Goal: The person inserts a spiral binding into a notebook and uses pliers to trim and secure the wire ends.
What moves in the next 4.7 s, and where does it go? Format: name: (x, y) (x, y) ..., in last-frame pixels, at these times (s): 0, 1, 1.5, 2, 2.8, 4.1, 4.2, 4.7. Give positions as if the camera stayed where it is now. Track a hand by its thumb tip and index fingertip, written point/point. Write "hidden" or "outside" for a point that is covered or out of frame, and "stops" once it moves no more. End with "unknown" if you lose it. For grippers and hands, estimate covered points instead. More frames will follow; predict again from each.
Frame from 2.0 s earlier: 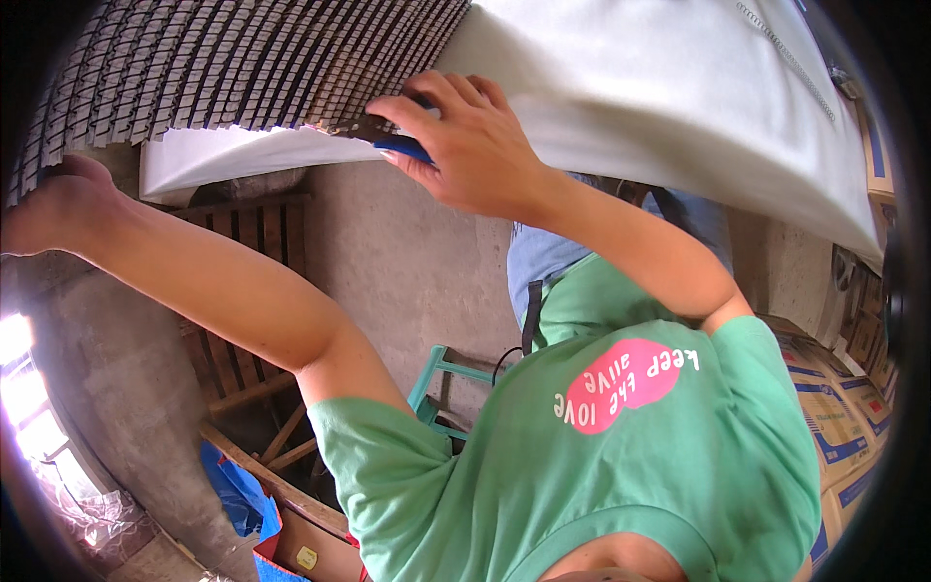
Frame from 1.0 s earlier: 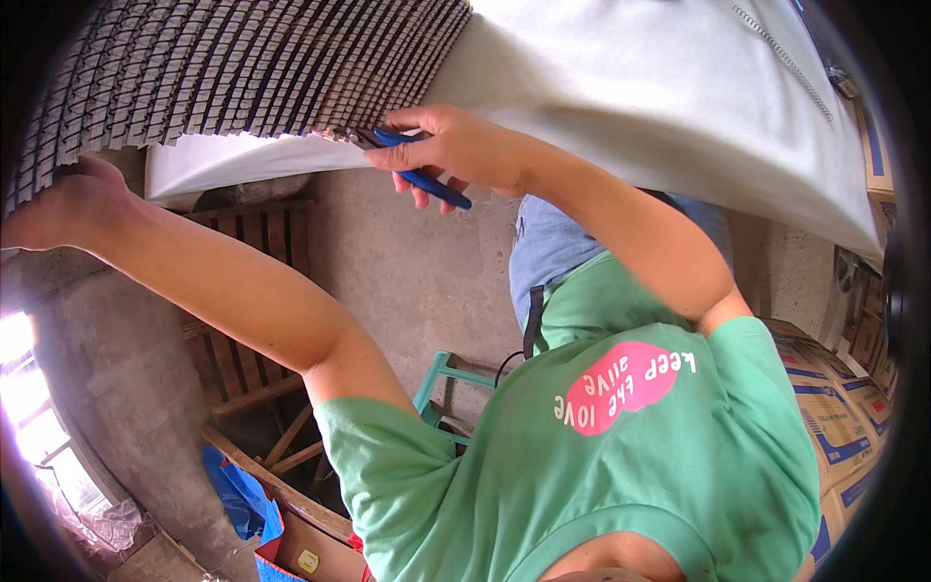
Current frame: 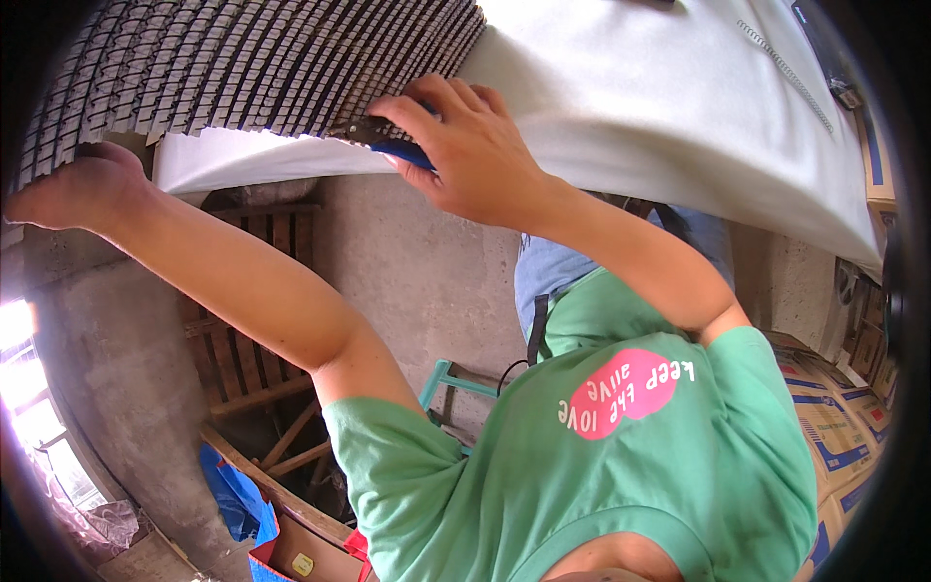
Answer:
blue-handled cutting pliers: (393, 143) (394, 150) (379, 143) (371, 149) (365, 136) (366, 110) (355, 119) (351, 152)
right hand: (404, 161)/(386, 114) (381, 170)/(383, 137) (386, 156)/(376, 110) (365, 177)/(371, 131) (375, 151)/(368, 105) (377, 132)/(366, 74) (370, 134)/(350, 79) (320, 184)/(345, 159)

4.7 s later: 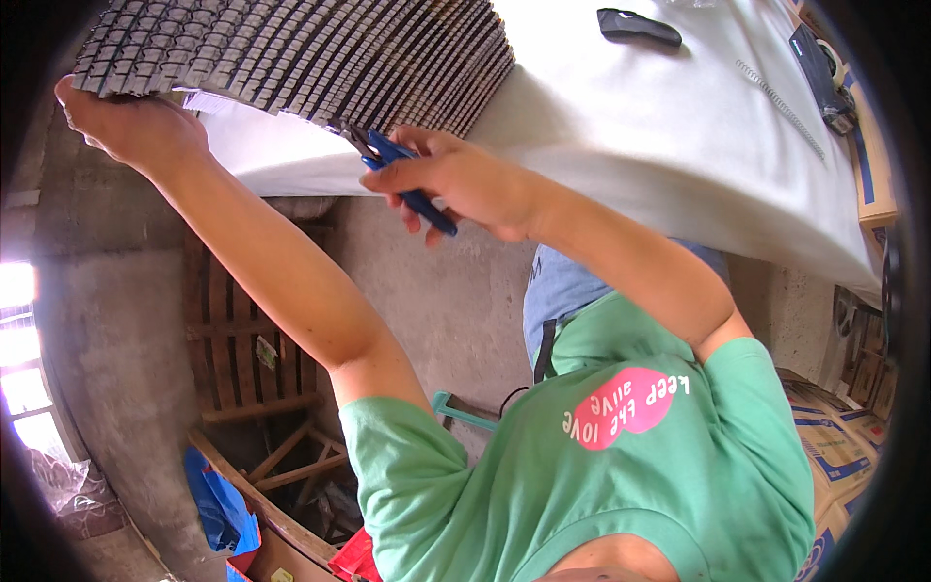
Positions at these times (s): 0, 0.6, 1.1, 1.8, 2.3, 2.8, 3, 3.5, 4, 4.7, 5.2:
blue-handled cutting pliers: (393, 163) (395, 153) (386, 133) (387, 137) (369, 123) (356, 108) (354, 110) (358, 119) (345, 102) (339, 94) (345, 99)
tall stack of spiral notebooks: (313, 65) (312, 62) (316, 46) (317, 29) (309, 29) (306, 26) (307, 28) (308, 31) (308, 19) (305, 9) (309, 16)
left hand: (71, 104)/(109, 49) (75, 98)/(113, 47) (77, 93)/(116, 40) (81, 89)/(120, 31) (75, 89)/(120, 30) (78, 91)/(119, 34) (79, 90)/(120, 31) (78, 90)/(121, 29) (79, 85)/(121, 28) (83, 86)/(125, 28) (87, 79)/(130, 24)
right hand: (365, 186)/(384, 171) (388, 170)/(396, 126) (375, 160)/(385, 117) (374, 158)/(385, 110) (360, 152)/(371, 100) (366, 133)/(373, 77) (359, 146)/(368, 87) (341, 156)/(360, 108) (348, 129)/(360, 69) (333, 129)/(349, 68) (327, 134)/(347, 98)

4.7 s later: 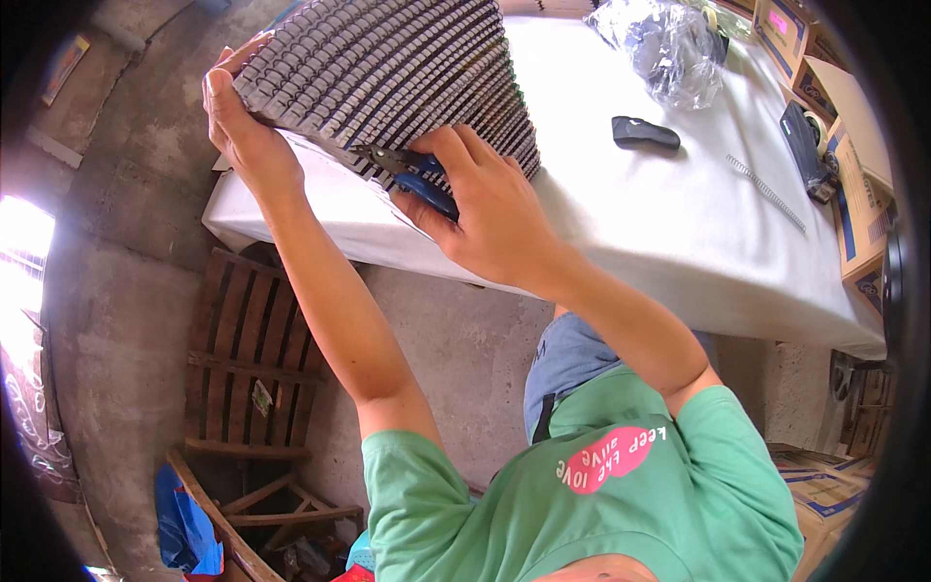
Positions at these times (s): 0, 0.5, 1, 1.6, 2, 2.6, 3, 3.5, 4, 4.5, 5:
blue-handled cutting pliers: (416, 175) (416, 182) (411, 177) (397, 161) (388, 152) (369, 166) (347, 168) (316, 148) (315, 147) (272, 229) (231, 149)
left hand: (209, 81)/(246, 46) (215, 77)/(251, 45) (214, 77)/(255, 45) (216, 78)/(277, 41) (225, 75)/(272, 41) (226, 75)/(278, 42) (228, 73)/(280, 39) (230, 74)/(279, 40) (234, 71)/(279, 40) stops
right hand: (406, 201)/(427, 156) (406, 204)/(421, 179) (399, 198)/(420, 174) (397, 188)/(417, 140) (405, 183)/(427, 123) (387, 181)/(410, 138) (367, 175)/(396, 130) (365, 150)/(400, 89) (379, 150)/(403, 102) (335, 151)/(354, 162) (343, 115)/(370, 54)

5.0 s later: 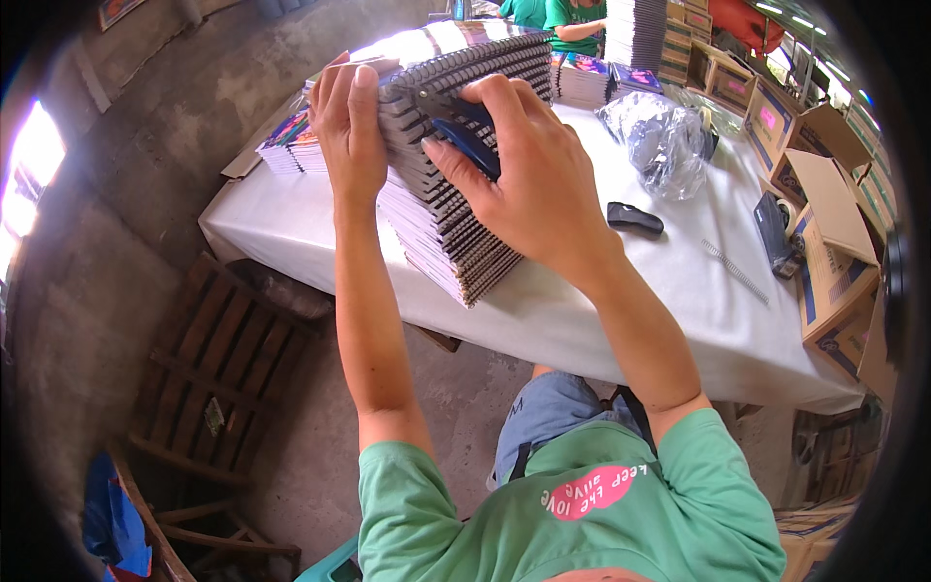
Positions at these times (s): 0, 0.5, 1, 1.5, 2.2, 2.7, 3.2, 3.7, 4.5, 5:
blue-handled cutting pliers: (460, 128) (483, 177) (651, 267) (657, 261) (657, 261) (657, 261) (657, 261) (657, 261) (633, 275) (530, 328)
tall stack of spiral notebooks: (457, 148) (456, 150) (450, 153) (454, 166) (463, 168) (514, 181) (504, 190) (509, 200) (522, 234) (516, 243)
left hand: (362, 73)/(390, 64) (358, 77)/(394, 66) (333, 179)/(347, 177) (394, 201)/(415, 200) (442, 280)/(454, 270) (485, 321)/(423, 318) (451, 311)/(441, 305) (497, 318)/(480, 326) (486, 309)/(476, 312) (476, 315)/(474, 312)
right hand: (445, 148)/(479, 109) (448, 122)/(439, 165) (640, 273)/(657, 254) (533, 239)/(538, 248) (513, 173)/(495, 185) (582, 192)/(565, 199) (583, 259)/(564, 253) (587, 213)/(578, 216) (620, 295)/(628, 266) (526, 347)/(530, 317)

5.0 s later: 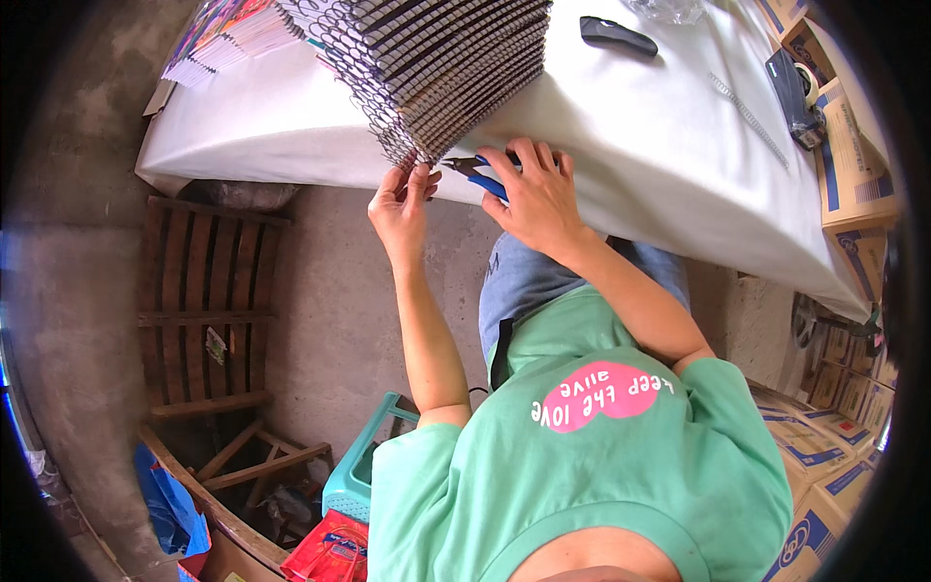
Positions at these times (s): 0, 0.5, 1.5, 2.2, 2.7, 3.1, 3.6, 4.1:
blue-handled cutting pliers: (483, 172) (469, 174) (493, 182) (478, 168) (472, 172) (468, 165) (473, 173) (464, 161)
bunch of black wire offcuts: hidden hidden (427, 178) (423, 182) (423, 191) (406, 194) (412, 175) (412, 174)
left hand: (419, 164)/(420, 160) (420, 166)/(418, 163) (423, 169)/(417, 163) (418, 171)/(416, 163) (408, 180)/(412, 173) (384, 176)/(399, 159) (396, 157)/(406, 156) (394, 160)/(405, 157)
right hand: (490, 194)/(489, 156) (477, 191)/(483, 166) (479, 198)/(482, 176) (470, 190)/(474, 154) (473, 191)/(472, 159) (469, 188)/(467, 150) (469, 196)/(470, 165) (461, 186)/(461, 151)

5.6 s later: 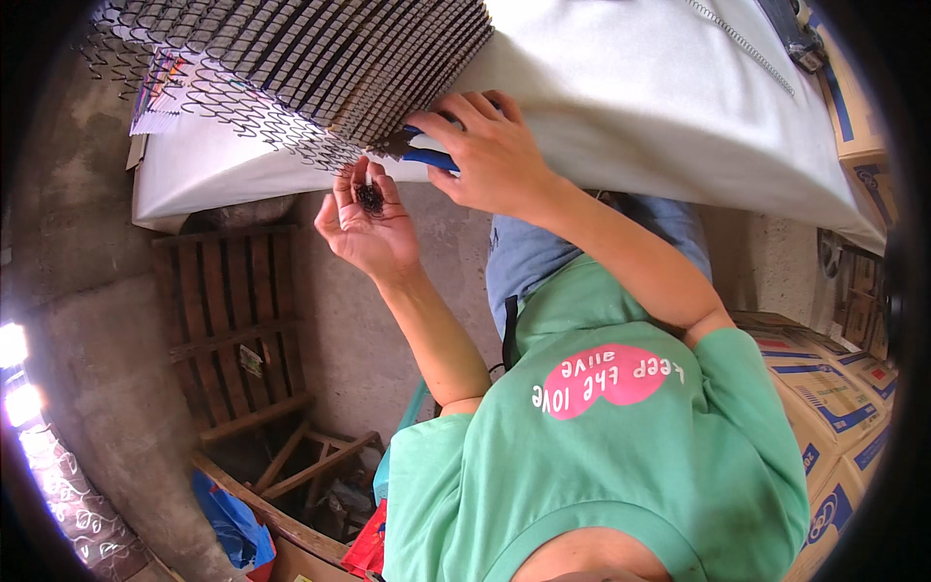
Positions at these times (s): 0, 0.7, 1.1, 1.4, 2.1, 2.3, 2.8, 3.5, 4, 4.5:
blue-handled cutting pliers: (419, 148) (436, 153) (405, 148) (410, 149) (423, 141) (419, 135) (426, 180) (411, 151) (431, 150) (423, 148)
bunch of black wire offcuts: (370, 196) (349, 172) (339, 195) (340, 195) (342, 212) (342, 214) (343, 212) (359, 205) (366, 208) (367, 208)
left hand: (324, 194)/(343, 168) (329, 163)/(342, 160) (333, 166)/(342, 159) (334, 167)/(347, 160) (314, 203)/(330, 193) (315, 206)/(328, 196) (318, 204)/(327, 193) (337, 176)/(334, 158) (358, 179)/(347, 157) (360, 178)/(351, 156)
right hand: (432, 167)/(418, 125) (442, 167)/(436, 132) (416, 165)/(407, 126) (422, 170)/(415, 135) (434, 157)/(413, 121) (431, 153)/(406, 117) (413, 187)/(416, 156) (407, 167)/(412, 127) (422, 171)/(428, 125) (430, 166)/(417, 123)

